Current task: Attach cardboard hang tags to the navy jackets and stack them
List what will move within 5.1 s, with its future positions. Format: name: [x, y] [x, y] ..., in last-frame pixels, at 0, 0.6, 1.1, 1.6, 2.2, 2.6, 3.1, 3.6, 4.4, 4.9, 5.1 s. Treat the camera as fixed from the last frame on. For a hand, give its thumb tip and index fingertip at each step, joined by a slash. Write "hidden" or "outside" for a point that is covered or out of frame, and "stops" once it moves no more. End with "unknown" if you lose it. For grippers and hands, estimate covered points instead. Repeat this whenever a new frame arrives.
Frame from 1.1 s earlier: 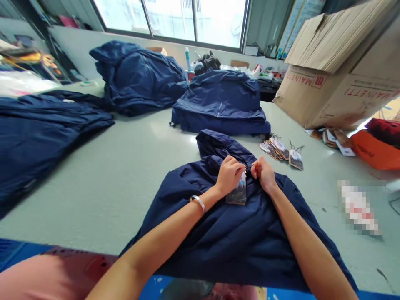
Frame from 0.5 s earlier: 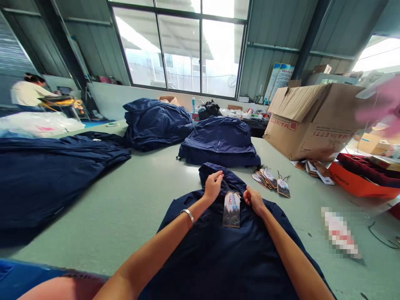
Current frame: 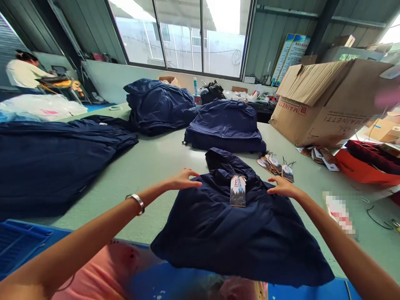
navy hooded jacket: [236, 223] [233, 230] [221, 198] [226, 115] [226, 122] stops
cardboard hang tag: [238, 191] [234, 194] [228, 157] hidden hidden hidden hidden hidden hidden hidden hidden
navy hooded jacket: [53, 158] [53, 158] [53, 158] [53, 158] [53, 158] [53, 158] [6, 175] [57, 183] [224, 213] [225, 225] [227, 223]
left hand: [202, 184]/[199, 177] [185, 201]/[186, 200] [177, 158]/[177, 159] [194, 99]/[189, 89] [157, 153]/[159, 151] [114, 166]/[110, 164] [101, 168]/[99, 171] [138, 183]/[135, 187] [227, 205]/[233, 203] [234, 165]/[235, 164] [233, 169]/[233, 168]
right hand: [268, 192]/[266, 181] [264, 204]/[262, 204] [260, 172]/[257, 165] [241, 99]/[247, 89] [227, 148]/[226, 147] [191, 155]/[190, 155] [148, 161]/[148, 163] unknown

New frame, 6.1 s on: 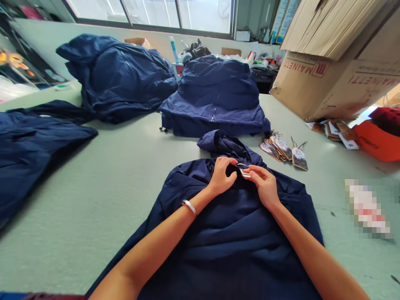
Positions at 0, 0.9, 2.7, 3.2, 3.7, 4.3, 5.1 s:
navy hooded jacket: [233, 229] [230, 230] [226, 220] stops
cardboard hang tag: [299, 158] [299, 158] [306, 159] [310, 162] [306, 161] [262, 204] [255, 228]
left hand: [233, 172]/[237, 165] [234, 163]/[236, 162] [295, 172]/[301, 164] [298, 177]/[305, 172] unknown
right hand: [251, 171]/[249, 168] [246, 179]/[248, 168] unknown

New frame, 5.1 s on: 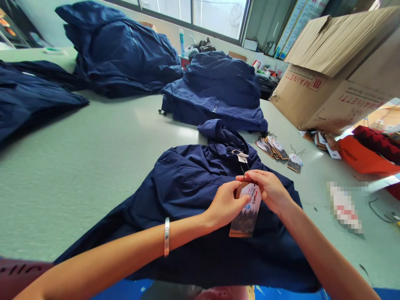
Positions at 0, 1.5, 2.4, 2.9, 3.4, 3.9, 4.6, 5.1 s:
cardboard hang tag: [246, 210] [247, 192] [250, 199] [247, 199] [248, 200] [247, 200] [245, 169] [243, 168]
left hand: [249, 198]/[250, 197] [230, 150]/[234, 147] [233, 155]/[233, 156] [233, 156]/[234, 158] [233, 153]/[234, 158] [239, 154]/[237, 157] [246, 130]/[247, 132] [241, 127]/[241, 130]
right hand: [247, 173]/[247, 176] [246, 154]/[246, 156] [241, 169]/[242, 173] [239, 169]/[237, 171] [237, 166]/[236, 170] [241, 159]/[237, 169] [250, 132]/[245, 137] [249, 137]/[250, 135]

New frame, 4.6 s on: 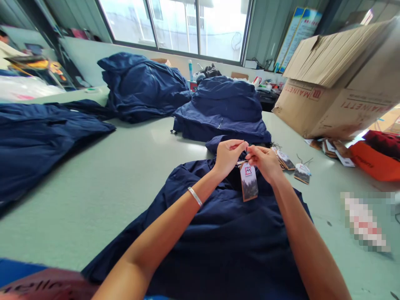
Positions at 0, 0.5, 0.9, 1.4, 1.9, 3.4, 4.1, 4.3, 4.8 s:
left hand: [247, 144]/[249, 146] [242, 142]/[243, 144] [245, 146]/[247, 147] [246, 148]/[248, 149] [246, 149]/[248, 150] [248, 171]/[243, 171] [252, 165]/[236, 161] [249, 165]/[234, 159] [247, 173]/[238, 157]
right hand: [250, 146]/[247, 150] [251, 150]/[252, 148] [245, 152]/[246, 152] [244, 151]/[244, 152] [247, 152]/[245, 150] [259, 144]/[259, 147] [254, 146]/[254, 148] [248, 149]/[248, 151] [261, 144]/[262, 147]

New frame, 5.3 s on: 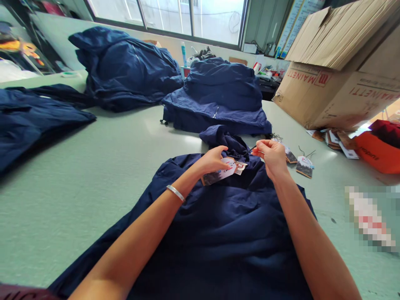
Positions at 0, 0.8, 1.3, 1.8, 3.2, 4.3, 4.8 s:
cardboard hang tag: [219, 172] [226, 174] [224, 178] [223, 179] [223, 179] [227, 183] [228, 183]
left hand: [230, 167]/[228, 148] [244, 159]/[242, 156] [239, 159]/[240, 158] [233, 157]/[238, 160] [237, 155]/[240, 159] [239, 158]/[241, 163] [239, 158]/[242, 158]
right hand: [255, 140]/[258, 143] [257, 139]/[258, 140] [260, 140]/[264, 142] [260, 146]/[263, 146] [247, 161]/[245, 163] [238, 158]/[235, 157] [241, 156]/[236, 156]

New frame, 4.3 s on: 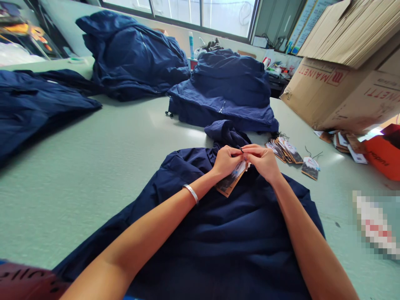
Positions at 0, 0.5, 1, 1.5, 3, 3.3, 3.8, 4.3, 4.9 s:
right hand: [244, 155]/[241, 153] [247, 153]/[242, 152] [247, 153]/[240, 154] [245, 155]/[242, 156] [246, 152]/[244, 152] [246, 152]/[245, 152] [246, 153]/[248, 142] [245, 153]/[254, 144] [245, 155]/[253, 145]

